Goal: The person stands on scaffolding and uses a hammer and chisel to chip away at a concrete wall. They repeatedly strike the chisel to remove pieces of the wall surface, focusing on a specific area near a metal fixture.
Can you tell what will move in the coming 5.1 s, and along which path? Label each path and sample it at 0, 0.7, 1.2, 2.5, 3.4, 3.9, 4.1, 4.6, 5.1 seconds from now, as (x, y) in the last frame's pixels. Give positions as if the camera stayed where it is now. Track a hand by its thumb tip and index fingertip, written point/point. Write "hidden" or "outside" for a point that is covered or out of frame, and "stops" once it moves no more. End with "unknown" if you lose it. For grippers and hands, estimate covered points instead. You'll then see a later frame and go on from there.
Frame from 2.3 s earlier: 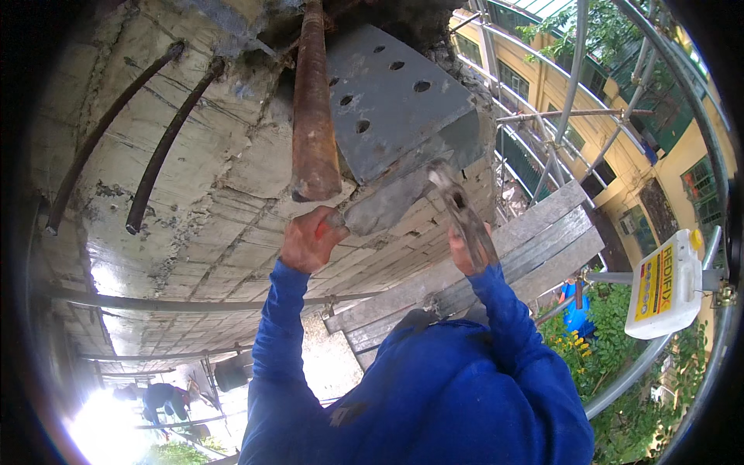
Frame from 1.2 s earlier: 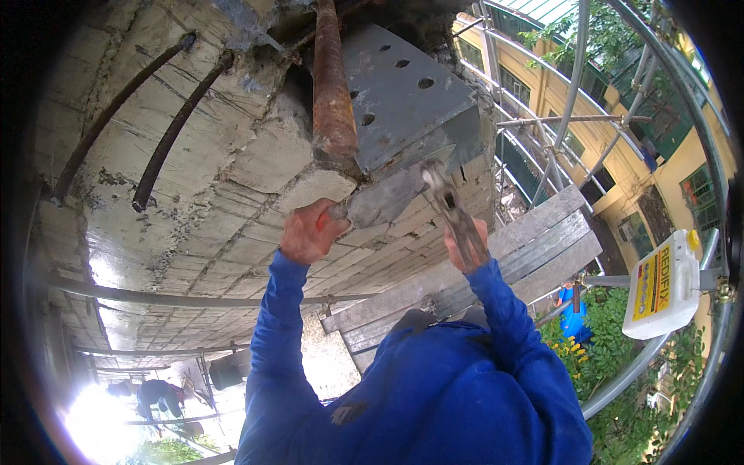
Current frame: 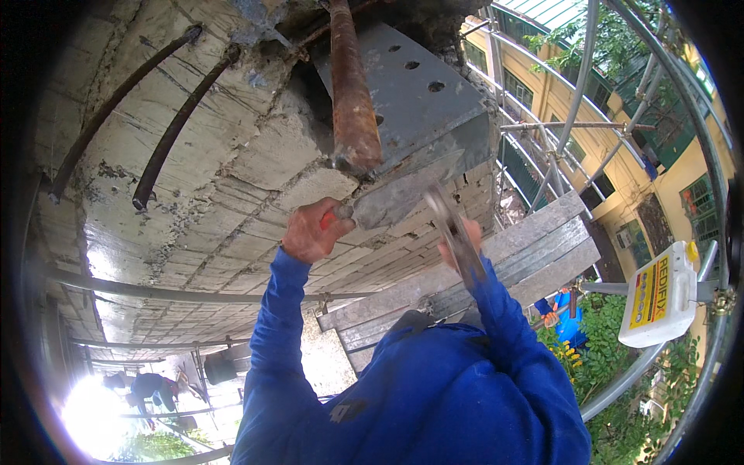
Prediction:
pointed trowel with orange handle: (371, 209) (377, 200) (384, 195) (297, 294) (266, 307) (263, 310) (264, 309) (289, 288) (372, 251)
steel claw hammer: (456, 236) (460, 255) (452, 236) (448, 265) (442, 263) (448, 258) (450, 258) (452, 267) (493, 278)
left hand: (349, 225)/(339, 210) (351, 219)/(336, 209) (356, 214)/(339, 207) (313, 313)/(312, 316) (281, 317)/(285, 320) (277, 317)/(284, 322) (277, 316)/(285, 321) (304, 317)/(303, 307) (353, 280)/(341, 260)
right hand: (434, 240)/(440, 229) (442, 251)/(447, 243) (432, 239)/(439, 216) (438, 287)/(449, 291) (433, 281)/(445, 288) (437, 277)/(448, 284) (439, 275)/(450, 283) (438, 288)/(449, 293) (446, 285)/(456, 284)

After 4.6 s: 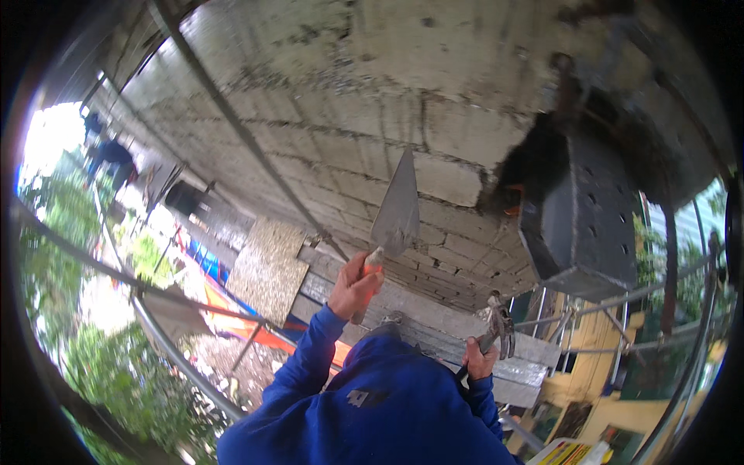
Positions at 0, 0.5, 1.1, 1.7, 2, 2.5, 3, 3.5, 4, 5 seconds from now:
pointed trowel with orange handle: (389, 238) (484, 282) (524, 250) (519, 250) (520, 250) (518, 252) (526, 252) (525, 252) (502, 270) (477, 253)
steel claw hammer: (493, 334) (517, 368) (536, 310) (523, 335) (535, 309) (517, 343) (540, 311) (533, 317) (533, 356) (513, 350)
left hand: (380, 274)/(382, 263) (454, 289)/(461, 267) (505, 240)/(503, 222) (500, 242)/(498, 225) (499, 244)/(497, 226) (499, 245)/(496, 228) (507, 247)/(504, 229) (503, 247)/(502, 230) (491, 274)/(496, 250) (442, 294)/(444, 273)
right hand: (471, 338)/(472, 348) (490, 345)/(492, 349) (521, 307)/(525, 303) (513, 318)/(512, 314) (514, 306)/(516, 303) (505, 312)/(507, 306) (524, 308)/(520, 302) (512, 304)/(514, 295) (521, 364)/(498, 354) (508, 357)/(487, 358)

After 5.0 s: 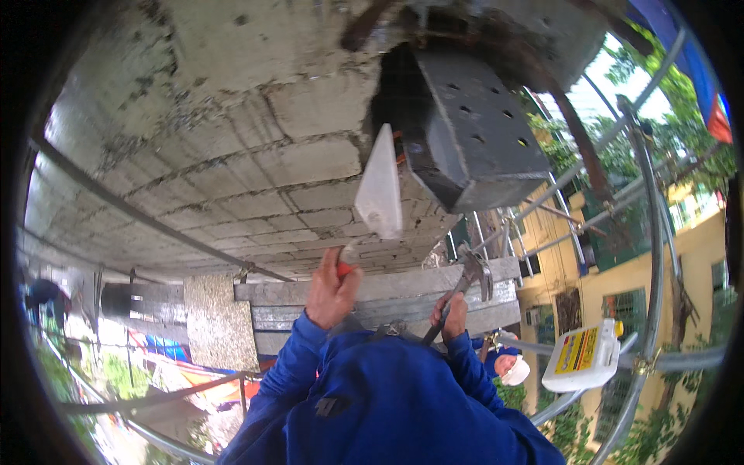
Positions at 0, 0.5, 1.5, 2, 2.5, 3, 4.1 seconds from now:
pointed trowel with orange handle: (372, 215) (348, 217) (302, 218) (309, 211) (336, 226) (295, 248) (187, 355)
steel claw hammer: (463, 285) (462, 281) (465, 278) (467, 278) (476, 285) (450, 275) (243, 295)
left hand: (357, 270)/(350, 249) (349, 256)/(354, 250) (296, 229)/(313, 233) (302, 226)/(316, 227) (339, 272)/(333, 271) (313, 282)/(307, 283) (197, 352)/(204, 357)
right hand: (461, 294)/(443, 304) (464, 288)/(445, 299) (469, 282)/(448, 295) (468, 285)/(449, 297) (447, 300)/(455, 292) (422, 301)/(434, 299) (255, 308)/(263, 297)

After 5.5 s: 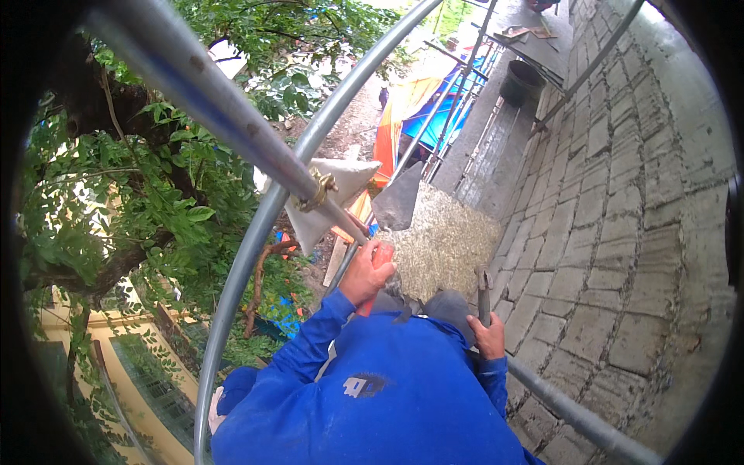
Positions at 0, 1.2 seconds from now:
pointed trowel with orange handle: (389, 221) (297, 205)
steel claw hammer: (484, 302) (429, 36)
left hand: (393, 267)/(381, 245) (353, 196)/(327, 195)
right hand: (470, 316)/(477, 321) (430, 63)/(439, 65)

